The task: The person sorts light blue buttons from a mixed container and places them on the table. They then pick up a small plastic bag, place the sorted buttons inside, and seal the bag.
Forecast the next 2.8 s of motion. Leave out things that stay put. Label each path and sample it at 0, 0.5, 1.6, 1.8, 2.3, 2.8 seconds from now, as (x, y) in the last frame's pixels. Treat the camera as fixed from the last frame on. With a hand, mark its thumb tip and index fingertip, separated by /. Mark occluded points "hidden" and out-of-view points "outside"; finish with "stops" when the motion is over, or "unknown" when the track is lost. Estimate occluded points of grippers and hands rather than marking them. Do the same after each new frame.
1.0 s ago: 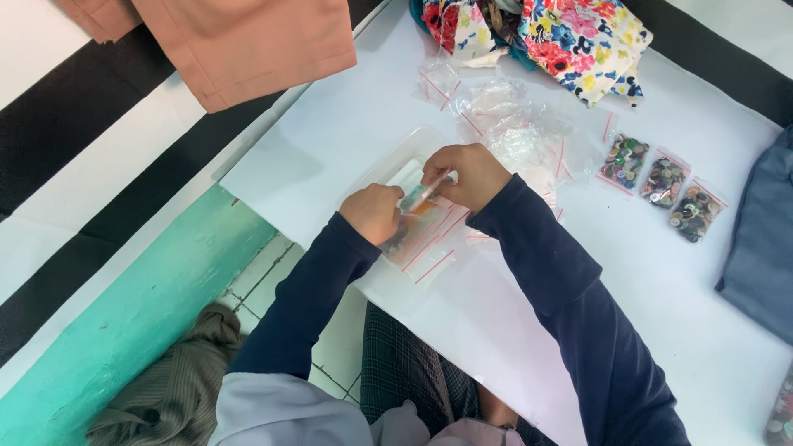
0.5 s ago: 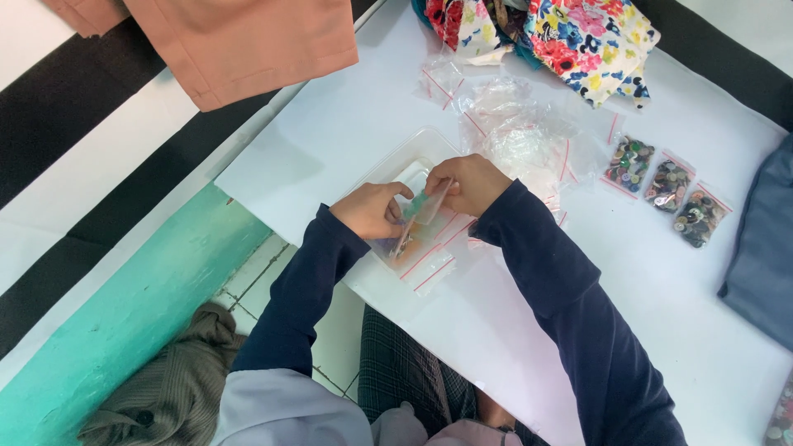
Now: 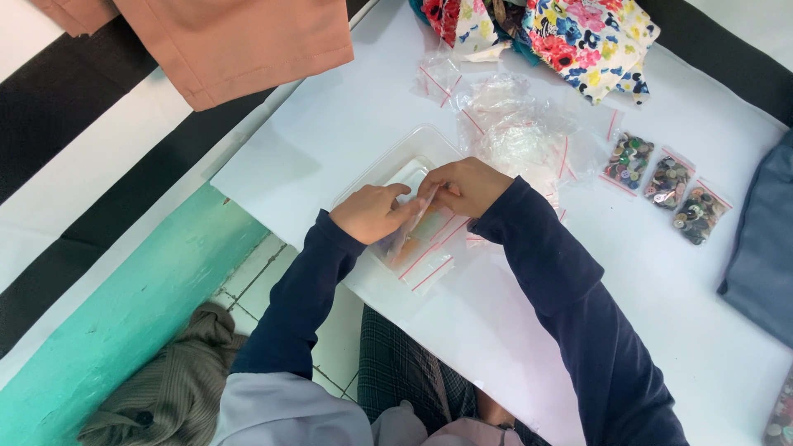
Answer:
small zip bag of light blue buttons: (415, 207) (423, 191) (409, 158) (414, 155) (410, 156) (407, 156)
left hand: (416, 201)/(405, 194) (428, 181)/(403, 179) (408, 167)/(398, 146) (400, 156)/(394, 154) (394, 155)/(386, 158) (400, 160)/(384, 139)
right hand: (433, 198)/(421, 196) (431, 180)/(423, 181) (424, 137)/(414, 137) (427, 130)/(413, 125) (429, 138)/(427, 115) (433, 134)/(423, 108)

